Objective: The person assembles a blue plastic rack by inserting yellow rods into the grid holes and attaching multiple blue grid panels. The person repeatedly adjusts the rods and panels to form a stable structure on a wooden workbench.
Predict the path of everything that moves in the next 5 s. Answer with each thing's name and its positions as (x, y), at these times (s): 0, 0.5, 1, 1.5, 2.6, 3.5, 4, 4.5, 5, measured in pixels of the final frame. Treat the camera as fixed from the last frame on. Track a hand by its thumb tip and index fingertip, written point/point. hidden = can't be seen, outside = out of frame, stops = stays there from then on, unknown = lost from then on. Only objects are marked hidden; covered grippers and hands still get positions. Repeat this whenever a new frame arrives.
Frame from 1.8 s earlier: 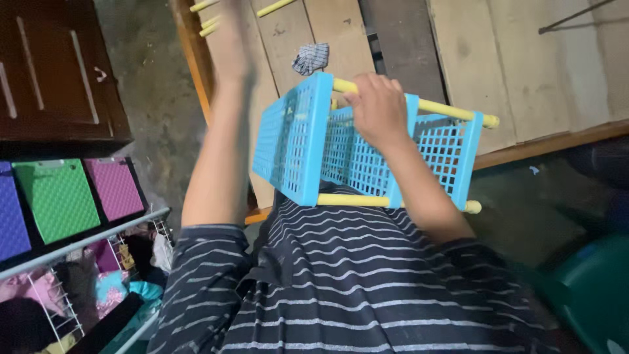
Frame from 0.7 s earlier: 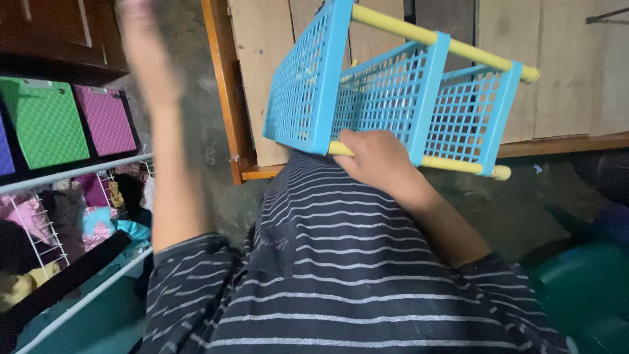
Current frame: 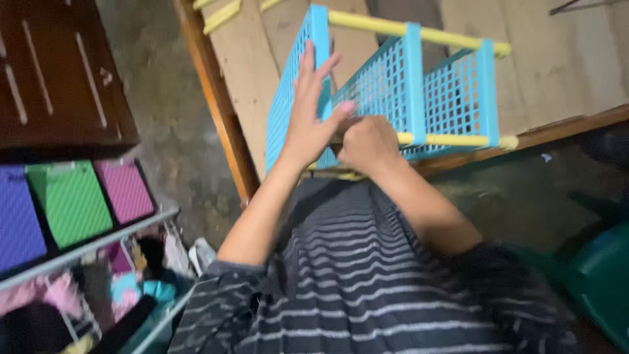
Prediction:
blue plastic rack with yellow rods: (378, 98) (370, 88) (376, 80) (386, 82) (381, 88) (393, 59) (269, 18) (240, 90) (263, 95)
left hand: (351, 113)/(336, 70) (315, 82)/(305, 42) (271, 47)/(260, 1) (349, 109)/(320, 54) outside outside (256, 7)/(254, 10) (370, 96)/(337, 82) (383, 114)/(362, 98)
right hand: (335, 137)/(339, 132) (377, 122)/(378, 102) (378, 108)/(391, 116) (406, 131)/(441, 65) (445, 37)/(444, 37) (526, 88)/(525, 86) (524, 107)/(518, 108) (407, 109)/(416, 50) (372, 101)/(382, 47)

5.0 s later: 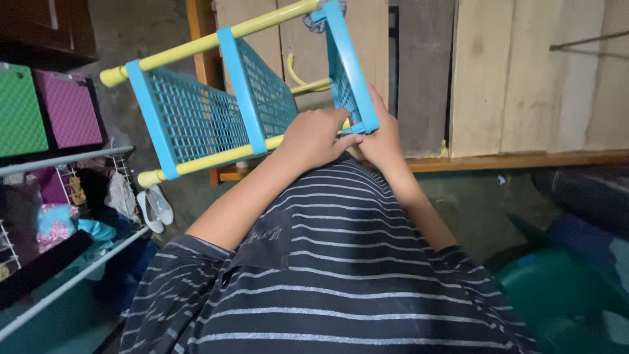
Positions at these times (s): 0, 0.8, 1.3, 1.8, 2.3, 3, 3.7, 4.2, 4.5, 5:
blue plastic rack with yellow rods: (255, 103) (258, 126) (243, 132) (243, 135) (229, 145) (219, 144) (213, 151) (214, 146) (217, 152) (219, 159)
left hand: (360, 142)/(344, 123) (352, 172)/(346, 158) (322, 82)/(313, 54) (318, 81)/(314, 56) (310, 58)/(297, 58) (253, 30)/(234, 6) (265, 75)/(267, 60) (288, 77)/(276, 70) (288, 76)/(280, 70) (293, 81)/(286, 87)
right hand: (351, 125)/(367, 82) (350, 121)/(370, 83) (335, 118)/(353, 76) (339, 105)/(356, 68) (319, 106)/(334, 72) (304, 102)/(313, 68) (300, 103)/(310, 73) (301, 104)/(312, 76) (301, 110)/(311, 83) (306, 121)/(316, 95)

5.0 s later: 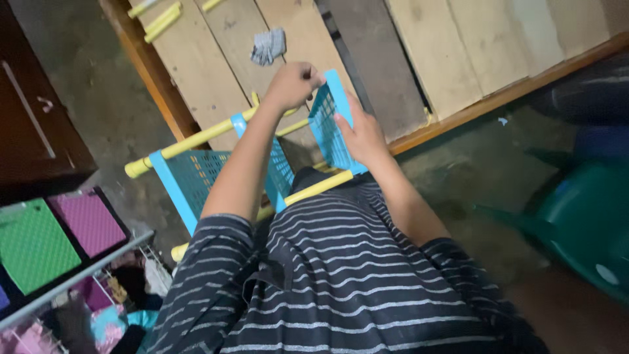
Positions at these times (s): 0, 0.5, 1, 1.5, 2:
blue plastic rack with yellow rods: (260, 162) (304, 151) (305, 148) (304, 148) (288, 162)
left hand: (323, 79)/(317, 86) (387, 69)/(377, 64) (385, 66)/(377, 72) (384, 65)/(369, 65) (351, 59)/(347, 72)
right hand: (339, 116)/(347, 89) (395, 115)/(413, 86) (397, 114)/(414, 84) (394, 112)/(411, 83) (375, 130)/(384, 106)

